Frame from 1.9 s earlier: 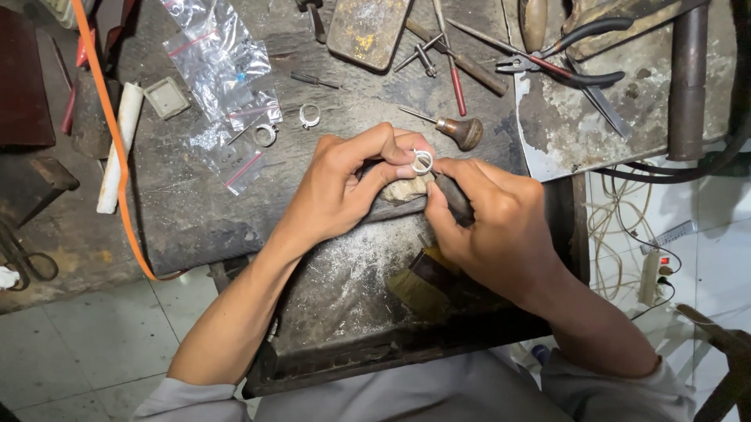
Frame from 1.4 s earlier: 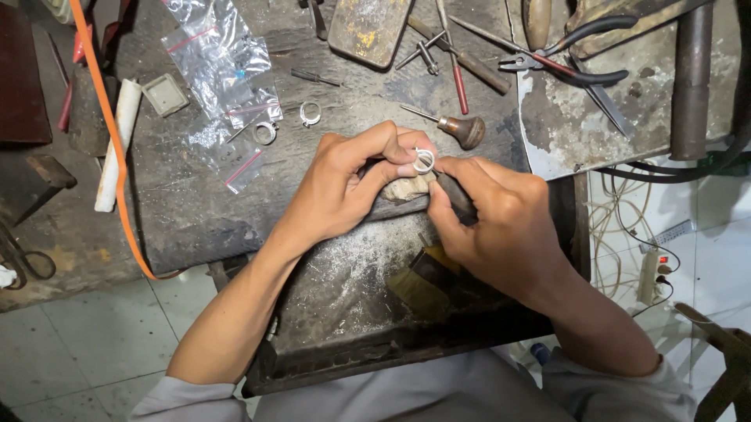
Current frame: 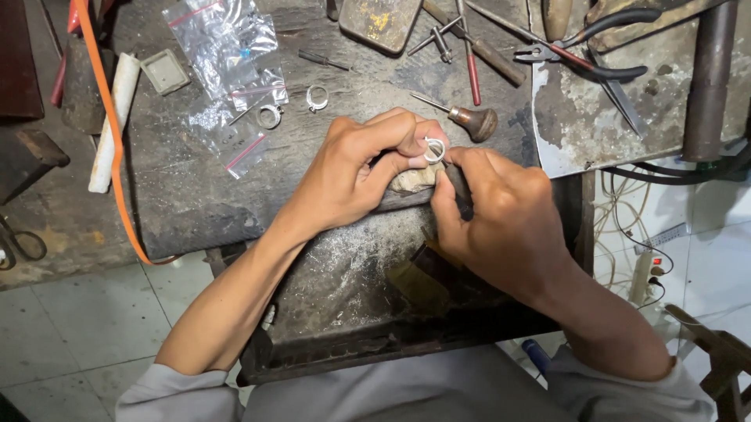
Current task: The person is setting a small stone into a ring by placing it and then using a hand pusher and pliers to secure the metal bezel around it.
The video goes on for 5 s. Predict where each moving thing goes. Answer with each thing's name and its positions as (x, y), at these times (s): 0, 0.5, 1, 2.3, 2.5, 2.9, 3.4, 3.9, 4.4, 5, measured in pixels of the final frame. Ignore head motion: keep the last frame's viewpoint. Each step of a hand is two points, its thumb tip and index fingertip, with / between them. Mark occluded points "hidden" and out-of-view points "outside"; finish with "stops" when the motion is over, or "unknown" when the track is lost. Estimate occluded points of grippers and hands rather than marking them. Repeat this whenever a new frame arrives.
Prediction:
left hand: (415, 150)/(399, 161) (417, 150)/(400, 158) (419, 152)/(404, 158) (412, 148)/(404, 161) (404, 148)/(399, 162) (410, 148)/(408, 160) (419, 151)/(408, 162) (418, 150)/(401, 161) (421, 150)/(396, 159) (427, 157)/(417, 156)

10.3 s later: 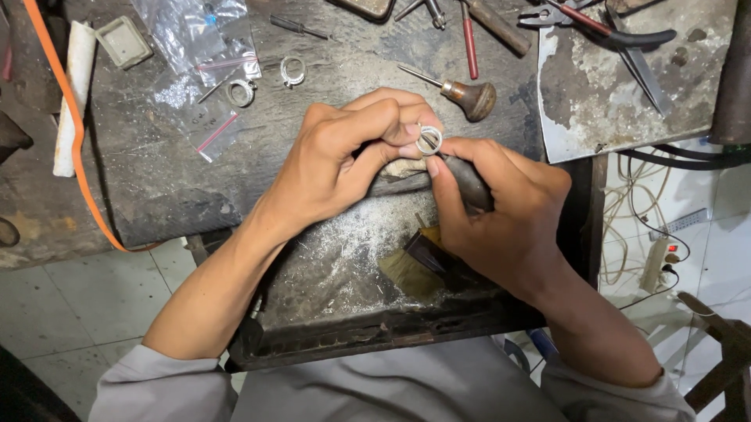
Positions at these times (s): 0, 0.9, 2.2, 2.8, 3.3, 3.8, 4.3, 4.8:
left hand: (407, 129)/(393, 146) (411, 131)/(391, 146) (405, 127)/(387, 144) (400, 130)/(392, 150) (401, 132)/(385, 148) (406, 129)/(403, 137) stops

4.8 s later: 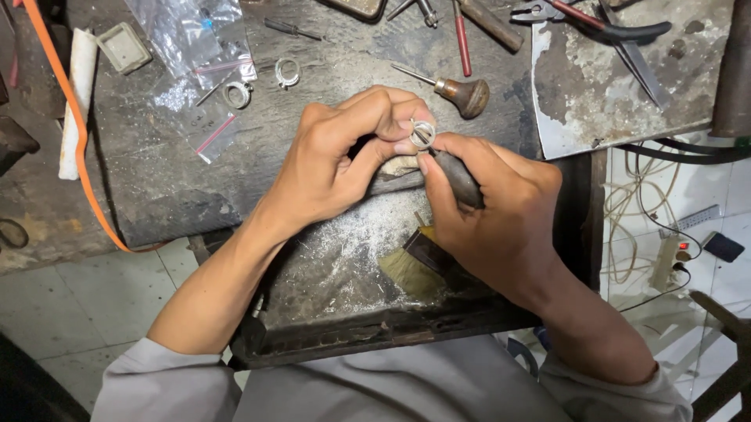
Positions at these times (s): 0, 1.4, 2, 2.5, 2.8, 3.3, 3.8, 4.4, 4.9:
silver ring with bezel setting: (422, 134) (420, 125) (426, 133) (422, 150) (419, 136) (416, 134) (414, 137) (405, 144) (405, 144)
hand pusher with dark bulb handle: (458, 176) (473, 174) (511, 188) (473, 186) (468, 174) (452, 175) (453, 176) (442, 181) (449, 175)
left hand: (402, 130)/(399, 135) (407, 120)/(402, 114) (432, 152)/(431, 114) (428, 163)/(431, 133) (420, 153)/(421, 121) (412, 145)/(430, 120) (409, 149)/(419, 127) (409, 153)/(382, 143) (407, 146)/(377, 148)
right hand: (428, 151)/(435, 148) (441, 161)/(448, 141) (479, 168)/(475, 144) (443, 165)/(438, 152) (441, 158)/(437, 140) (424, 154)/(434, 150) (427, 154)/(432, 152) (417, 167)/(430, 164) (421, 162)/(436, 163)

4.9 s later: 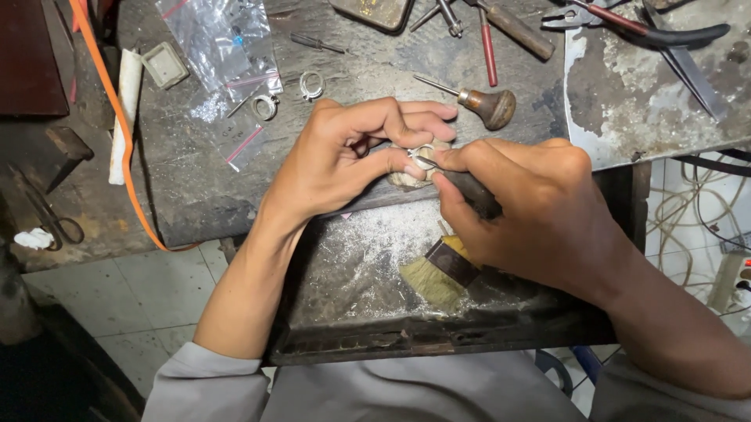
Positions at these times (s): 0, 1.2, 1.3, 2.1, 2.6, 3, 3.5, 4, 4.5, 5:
hand pusher with dark bulb handle: (469, 190) (466, 182) (464, 180) (473, 180) (470, 178) (465, 182) (470, 169) (471, 165) (472, 174) (498, 168)
left hand: (426, 161)/(394, 161) (422, 155)/(403, 163) (424, 158)/(401, 161) (423, 158)/(408, 162) (424, 152)/(407, 166) (423, 153)/(404, 166) (425, 157)/(411, 167) (421, 158)/(412, 153) (422, 159)/(408, 161) (431, 162)/(433, 137)
right hand: (441, 175)/(456, 177) (445, 172)/(469, 181) (445, 168)/(474, 184) (448, 170)/(456, 171) (446, 165)/(466, 175) (439, 171)/(474, 181) (438, 166)/(456, 166) (436, 165)/(460, 167) (440, 164)/(474, 176) (446, 146)/(452, 145)

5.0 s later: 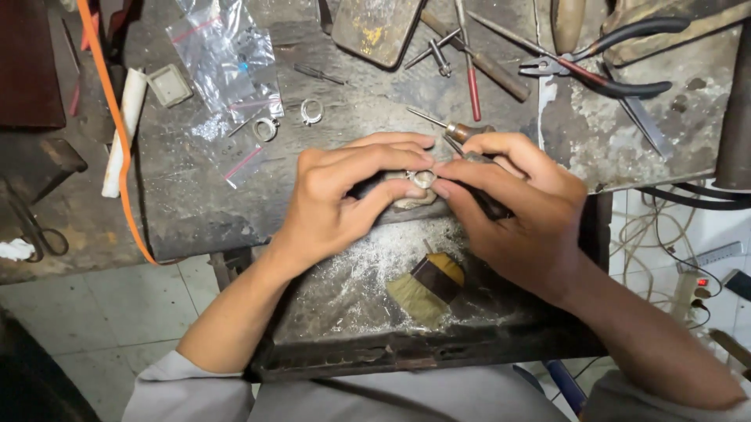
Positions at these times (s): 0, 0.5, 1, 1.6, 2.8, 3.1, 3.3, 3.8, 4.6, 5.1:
silver ring with bezel setting: (422, 179) (420, 179) (420, 179) (420, 183) (188, 111) (196, 112) (196, 111) (197, 110) (186, 110) (194, 109)
hand pusher with dark bulb handle: (483, 195) (477, 196) (474, 198) (477, 200) outside stops
left hand: (424, 187)/(427, 165) (434, 184)/(428, 162) (435, 187)/(427, 162) (429, 187)/(426, 167) (202, 115)/(181, 94) (205, 110)/(185, 93) (201, 111)/(188, 93) (206, 116)/(189, 94) (205, 112)/(174, 90) (216, 111)/(184, 89)
right hand: (438, 173)/(444, 172) (440, 177)/(439, 167) (440, 176)/(436, 168) (440, 172)/(436, 160) (529, 112)/(523, 98) (551, 85)/(535, 65) (579, 72)/(567, 48) (515, 57)/(504, 33) (411, 32)/outside (401, 123)/(377, 125)

